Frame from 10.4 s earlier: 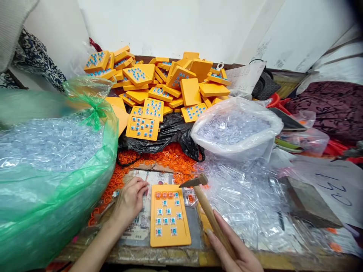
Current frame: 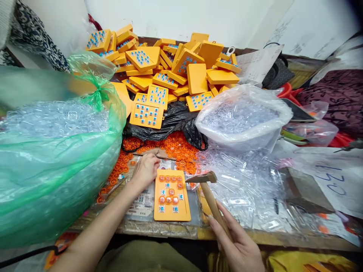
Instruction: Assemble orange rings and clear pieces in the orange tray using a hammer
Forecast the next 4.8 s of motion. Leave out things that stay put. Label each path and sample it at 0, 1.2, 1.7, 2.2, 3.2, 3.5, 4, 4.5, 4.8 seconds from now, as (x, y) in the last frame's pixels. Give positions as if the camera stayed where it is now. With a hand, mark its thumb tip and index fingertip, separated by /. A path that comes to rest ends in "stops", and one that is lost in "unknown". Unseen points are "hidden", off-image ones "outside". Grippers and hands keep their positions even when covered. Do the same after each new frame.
wooden-handled hammer: (211, 201) hidden (194, 222) (193, 199) (192, 161) (196, 156) (193, 168) stops
clear plastic piece: hidden hidden hidden hidden hidden hidden (214, 123) (200, 161) (188, 194)
left hand: (157, 163)/(160, 164) (157, 209)/(156, 181) (156, 206)/(157, 184) (170, 154)/(173, 155) (179, 135)/(181, 131) (172, 138)/(173, 133) (158, 184)/(149, 173) (158, 181)/(152, 174) (179, 186)/(173, 179)

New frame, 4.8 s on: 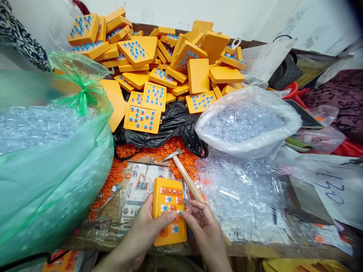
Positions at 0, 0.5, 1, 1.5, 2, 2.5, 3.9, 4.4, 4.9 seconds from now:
orange tray with blue squares: (170, 212) (166, 207) (174, 217) (177, 216) (174, 216) (174, 214) (171, 198) (170, 196) (172, 205)
clear plastic piece: (186, 209) (178, 212) (184, 214) (190, 217) (186, 217) hidden hidden hidden hidden
clear plastic piece: hidden hidden hidden hidden (235, 172) (172, 204) (170, 189) (170, 193) hidden
left hand: (177, 209)/(171, 193) (172, 215)/(164, 195) (175, 229)/(162, 202) (179, 219)/(172, 193) (166, 202)/(165, 189) (168, 200)/(170, 190) (182, 226)/(165, 183) (182, 219)/(164, 191) (179, 223)/(167, 193)
right hand: (187, 209)/(189, 203) (180, 220)/(175, 210) (182, 226)/(180, 200) (242, 183)/(241, 181) (237, 173)/(232, 170) (179, 207)/(174, 207) (188, 218)/(182, 220) (185, 213)/(189, 196) (117, 137)/(111, 132)

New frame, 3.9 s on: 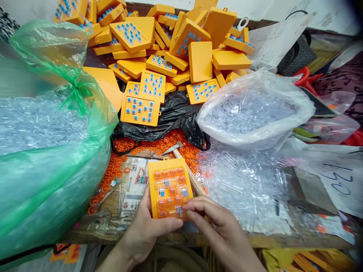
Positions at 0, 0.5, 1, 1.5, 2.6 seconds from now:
orange tray with blue squares: (171, 192) (170, 190) (171, 200) (168, 208) (176, 206)
left hand: (182, 222)/(164, 177) (182, 214)/(164, 185) (179, 218)/(167, 187) (177, 223)/(167, 190) (158, 194)/(164, 182)
right hand: (189, 212)/(182, 215) (185, 208)/(190, 190) (106, 127)/(100, 121) unknown

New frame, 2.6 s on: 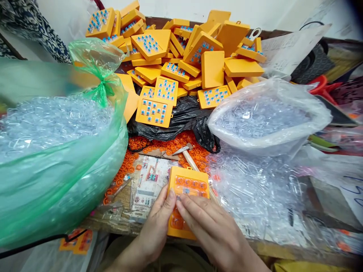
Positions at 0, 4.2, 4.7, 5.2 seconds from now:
right hand: (199, 224)/(176, 204) (165, 240)/(156, 232) unknown

